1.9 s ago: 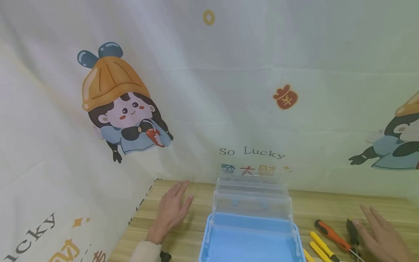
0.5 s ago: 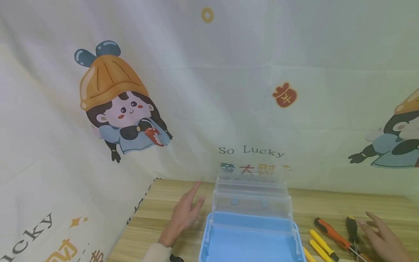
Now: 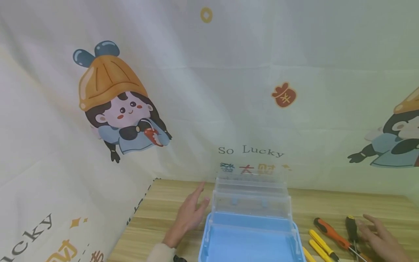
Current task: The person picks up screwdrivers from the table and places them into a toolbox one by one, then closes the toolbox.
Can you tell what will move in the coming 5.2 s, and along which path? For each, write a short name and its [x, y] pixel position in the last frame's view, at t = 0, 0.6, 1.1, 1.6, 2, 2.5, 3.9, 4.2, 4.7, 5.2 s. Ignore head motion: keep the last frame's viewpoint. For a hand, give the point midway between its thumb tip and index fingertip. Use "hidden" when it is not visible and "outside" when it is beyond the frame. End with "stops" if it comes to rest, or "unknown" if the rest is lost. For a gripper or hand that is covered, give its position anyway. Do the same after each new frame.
black screwdriver with yellow cap: [352, 233] [352, 233] [353, 233] [352, 233] [352, 233] [353, 232] [352, 223] [351, 222] [348, 217] [345, 214]
left hand: [202, 185] [210, 185] [216, 188] [218, 191] stops
right hand: [344, 211] [337, 213] [336, 213] [336, 212] [336, 213] [337, 212] [337, 205] [336, 203] [333, 200] [329, 198]

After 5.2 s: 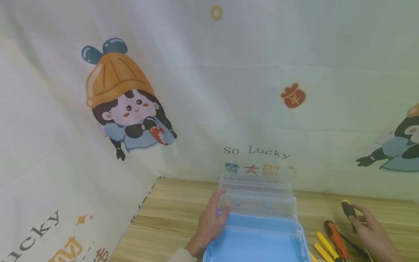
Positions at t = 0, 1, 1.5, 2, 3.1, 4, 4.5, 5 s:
black screwdriver with yellow cap: [352, 218] [341, 211] [334, 208] [323, 204] [302, 204] [284, 209] [271, 213] [265, 215]
right hand: [336, 201] [323, 197] [317, 194] [307, 193] [286, 192] [269, 198] [257, 202] [251, 205]

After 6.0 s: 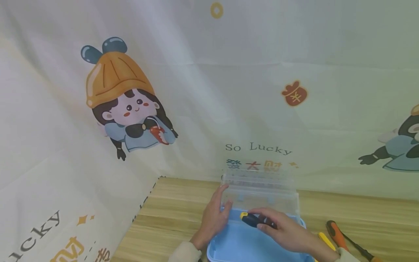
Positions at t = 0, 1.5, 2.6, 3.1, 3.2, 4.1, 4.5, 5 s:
black screwdriver with yellow cap: [256, 221] [245, 233] [241, 245] [240, 248] [240, 250] [242, 250] stops
right hand: [244, 212] [236, 224] [232, 235] [231, 238] [231, 239] [232, 240] stops

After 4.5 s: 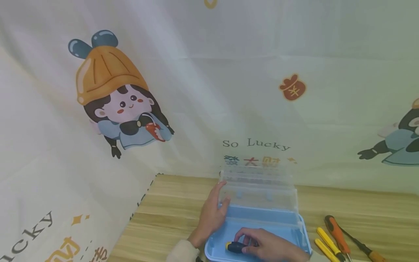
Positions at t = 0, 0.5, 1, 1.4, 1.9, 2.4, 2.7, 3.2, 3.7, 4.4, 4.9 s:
black screwdriver with yellow cap: [240, 248] [241, 249] [242, 252] [243, 252] [236, 256] stops
right hand: [231, 238] [232, 239] [233, 242] [233, 242] [234, 238] [233, 236] [234, 237] [234, 235] [233, 235] [248, 226] [260, 221]

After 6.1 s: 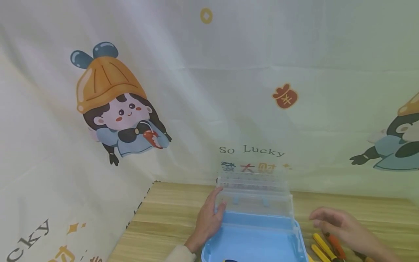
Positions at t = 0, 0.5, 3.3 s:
right hand: [299, 213] [312, 214] unknown

